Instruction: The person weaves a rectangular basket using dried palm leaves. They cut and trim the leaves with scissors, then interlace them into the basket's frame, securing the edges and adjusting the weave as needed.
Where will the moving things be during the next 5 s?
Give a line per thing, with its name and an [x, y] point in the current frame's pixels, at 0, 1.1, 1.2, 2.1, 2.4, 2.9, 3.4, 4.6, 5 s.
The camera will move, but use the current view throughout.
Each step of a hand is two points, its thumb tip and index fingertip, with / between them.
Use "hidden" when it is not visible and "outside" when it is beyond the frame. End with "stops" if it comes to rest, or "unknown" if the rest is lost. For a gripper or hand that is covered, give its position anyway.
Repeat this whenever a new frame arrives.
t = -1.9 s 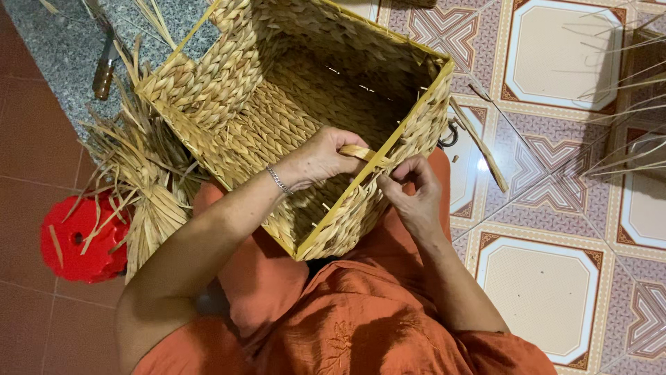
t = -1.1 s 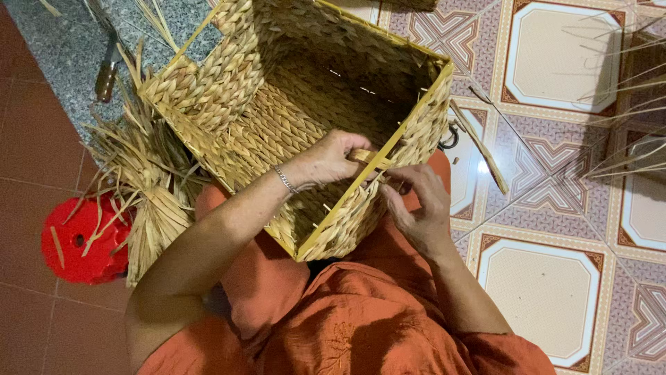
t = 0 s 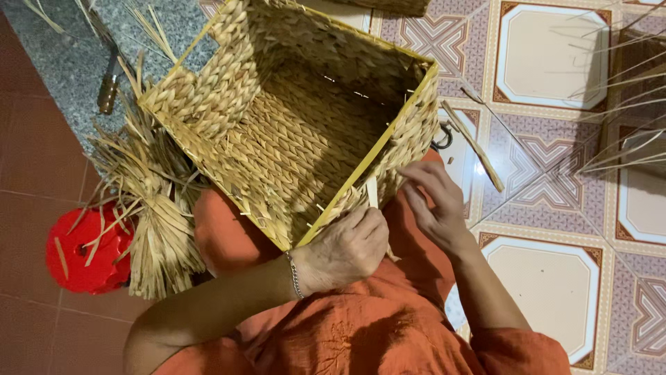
rectangular woven basket: [293, 120] [298, 120] [304, 123] [304, 123] [303, 127] [298, 134] [304, 128] [301, 114] [303, 119]
black-handled scissors: [441, 131] [441, 131] [441, 131] [437, 140] [442, 139] [451, 136] [431, 173] [478, 159] [464, 188]
short flat dried leaf strip: [374, 200] [374, 201] [372, 202] [371, 215] stops
left hand: [376, 240]/[372, 229] [372, 254]/[376, 238] [377, 249]/[379, 237] [357, 192]/[341, 139] [368, 201]/[361, 182] [332, 155]/[343, 141] [322, 150]/[336, 132] [358, 151]/[369, 131] [389, 160]/[387, 144]
right hand: [409, 185]/[404, 172] [397, 174]/[396, 165] [410, 172]/[408, 164] [428, 145]/[436, 137] [426, 146]/[429, 140] [447, 145]/[462, 133] [415, 194]/[430, 147] [465, 168]/[487, 151] [460, 198]/[471, 188]

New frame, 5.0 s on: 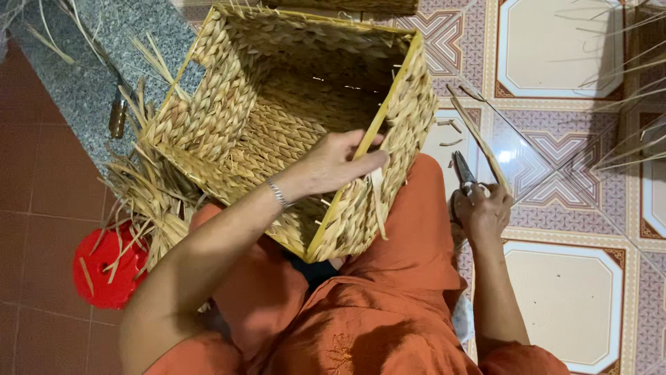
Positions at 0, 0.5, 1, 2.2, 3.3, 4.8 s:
short flat dried leaf strip: [378, 200] [376, 201] [370, 152] [366, 147] [361, 156] [343, 159]
left hand: [379, 161]/[378, 144] [361, 167]/[370, 149] [370, 160]/[371, 153] [345, 147]/[354, 136] [368, 164]/[373, 148] [358, 158]/[364, 151]
right hand: [465, 196]/[475, 184] [376, 201]/[377, 206] [401, 147]/[383, 145] [378, 170]/[392, 166] [377, 175]/[382, 163] [380, 174]/[371, 164]

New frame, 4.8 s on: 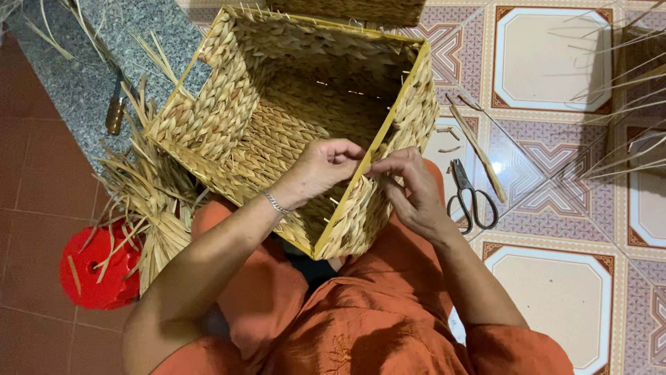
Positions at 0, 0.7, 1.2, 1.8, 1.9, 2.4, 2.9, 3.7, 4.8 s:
short flat dried leaf strip: [366, 170] [341, 164] [365, 181] [368, 180] [368, 180] [366, 179] [368, 180] [374, 192] [362, 171]
left hand: [362, 164]/[368, 157] [344, 167]/[363, 132] [335, 176]/[334, 178] [349, 183]/[361, 173] [345, 180]/[357, 173] [358, 184]/[358, 178] [357, 184]/[360, 177] [357, 186]/[364, 169] [352, 170]/[353, 172]
right hand: [385, 180]/[377, 170] [374, 187]/[371, 171] [379, 192]/[389, 179] [374, 194]/[387, 188] [374, 195]/[387, 189] [374, 195]/[384, 192] [374, 195]/[383, 193] [384, 203]/[388, 203] [382, 188]/[395, 175]

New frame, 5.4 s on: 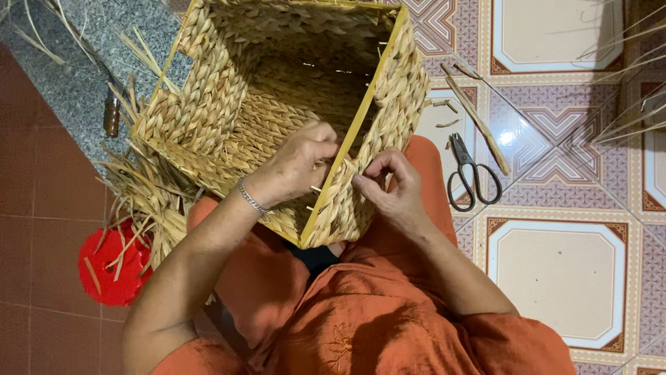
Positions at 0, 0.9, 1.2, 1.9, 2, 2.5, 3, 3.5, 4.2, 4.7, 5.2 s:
rectangular woven basket: [286, 115] [284, 111] [282, 110] [283, 113] [284, 113] [278, 115] [277, 115] [276, 115] [292, 109] [256, 99] [264, 98]
short flat dried leaf strip: [349, 165] [352, 160] [350, 160] [363, 152] [363, 151] [361, 154] [361, 155] hidden hidden hidden hidden
left hand: [334, 167]/[342, 159] [348, 167]/[347, 160] [348, 166]/[350, 163] [353, 153]/[361, 148] [355, 155]/[362, 148] [357, 156]/[360, 147] [353, 156]/[357, 150] [335, 166]/[336, 166] [196, 162]/[181, 168] [166, 166]/[116, 130] [134, 139]/[83, 76]
right hand: [357, 180]/[371, 173] [361, 176]/[370, 173] [361, 177]/[367, 172] [374, 152]/[378, 150] [371, 152]/[377, 150] [372, 167]/[365, 150] [377, 174]/[367, 157] [400, 147]/[399, 133] [451, 70]/[416, 73] [440, 91]/[403, 75] [357, 132]/[336, 138]

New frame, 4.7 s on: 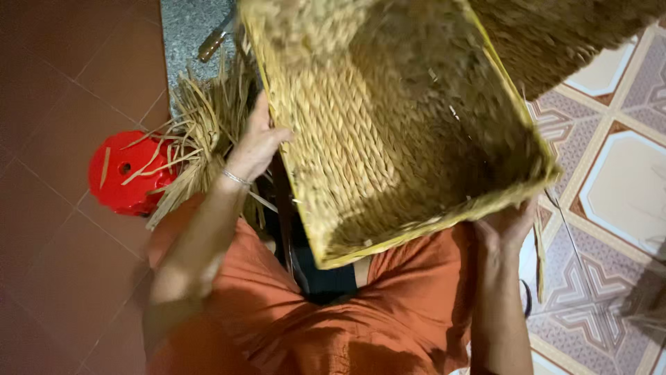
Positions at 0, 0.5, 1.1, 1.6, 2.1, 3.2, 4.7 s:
rectangular woven basket: [390, 120] [397, 122] [364, 146] [356, 151] [356, 150] [342, 124] [380, 135]
left hand: [289, 132]/[266, 84] [286, 100]/[284, 37] [302, 91]/[288, 72] [293, 89]/[269, 73] [230, 206]/[233, 205] [165, 44]/[164, 19] [393, 216]/[407, 197]
right hand: [546, 195]/[514, 165] [448, 188]/[423, 184] [415, 223]/[406, 225] [446, 179]/[448, 168] [455, 54]/[461, 41] [522, 207]/[496, 186] [424, 244]/[436, 225]

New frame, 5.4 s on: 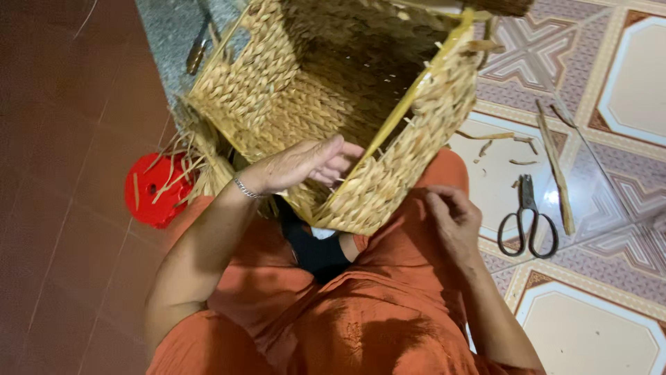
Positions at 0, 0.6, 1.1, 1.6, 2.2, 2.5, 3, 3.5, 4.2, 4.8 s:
rectangular woven basket: [333, 104] [347, 114] [343, 112] [355, 115] [357, 119] [354, 120] [354, 121] [357, 119] [351, 120] [357, 122]
long dried leaf strip: [556, 169] [556, 169] [559, 170] [542, 149] [472, 121] [468, 122] [497, 138] [486, 115] [525, 128] hidden
left hand: [340, 142]/[361, 152] [336, 207]/[345, 187] [320, 189]/[335, 187] [379, 129]/[382, 119] [421, 121]/[411, 115] [415, 117]/[411, 113] [421, 120]/[417, 119] [410, 91]/[418, 102] [397, 100]/[410, 101] [390, 117]/[402, 120]
right hand: [431, 197]/[428, 190] [495, 181]/[492, 180] [541, 143]/[545, 139] [522, 141]/[529, 134] [446, 138]/[452, 125] [436, 137]/[443, 124] [427, 133]/[436, 118] [450, 133]/[455, 120] [431, 126]/[430, 108] [427, 146]/[436, 131]

